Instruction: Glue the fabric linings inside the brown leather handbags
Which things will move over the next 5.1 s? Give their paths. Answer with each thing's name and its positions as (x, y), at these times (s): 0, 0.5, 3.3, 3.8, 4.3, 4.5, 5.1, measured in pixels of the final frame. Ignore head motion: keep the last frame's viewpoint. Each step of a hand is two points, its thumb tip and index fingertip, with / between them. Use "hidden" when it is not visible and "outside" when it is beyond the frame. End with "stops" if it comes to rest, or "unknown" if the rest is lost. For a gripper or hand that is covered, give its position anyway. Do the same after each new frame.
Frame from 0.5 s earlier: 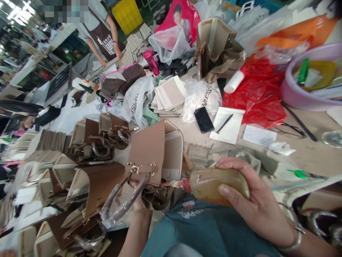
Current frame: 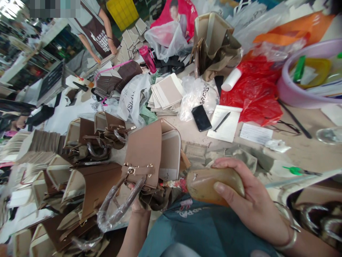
amber glue squeeze bottle: (212, 185) (210, 181) (216, 185) (212, 178) (211, 180) (212, 163) (214, 164)
right hand: (217, 181)/(218, 169) (215, 177)/(217, 167) (221, 181)/(221, 172) (216, 186)/(216, 175) (215, 185)/(215, 172) (214, 169)/(217, 159) (217, 167)/(220, 159)

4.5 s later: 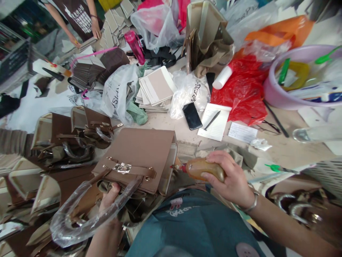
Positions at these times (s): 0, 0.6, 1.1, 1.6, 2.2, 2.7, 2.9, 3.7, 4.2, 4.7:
brown leather handbag with fabric lining: (136, 163) (135, 162) (135, 162) (133, 161) (134, 163) (135, 164) (137, 149) (139, 139) (140, 137) (140, 134)
amber glue squeeze bottle: (202, 169) (203, 170) (198, 158) (198, 163) (193, 169) (188, 165) (188, 166) (190, 157) (190, 159) (198, 149)
left hand: (117, 180)/(118, 175) (118, 178)/(116, 172) (117, 178)/(115, 171) (115, 176)/(113, 170) unknown
right hand: (204, 172)/(207, 163) (206, 170)/(210, 162) (201, 158)/(205, 152) (201, 164)/(204, 156) (197, 167)/(199, 161) (190, 166)/(192, 159) (191, 171)/(191, 164) (194, 165)/(194, 159) (194, 164)/(195, 157) (201, 159)/(206, 150)

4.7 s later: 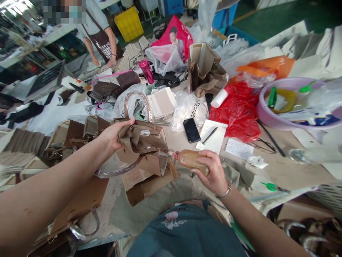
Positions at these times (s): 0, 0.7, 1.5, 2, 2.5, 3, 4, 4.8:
amber glue squeeze bottle: (191, 160) (191, 143) (194, 141) (194, 146) (191, 156) (193, 149) (191, 152) (190, 159)
right hand: (193, 169)/(198, 161) (193, 153)/(199, 143) (194, 151)/(203, 140) (194, 151)/(201, 142) (192, 160)/(197, 152) (194, 155)/(201, 146) (192, 159)/(198, 151) (191, 162)/(195, 155)

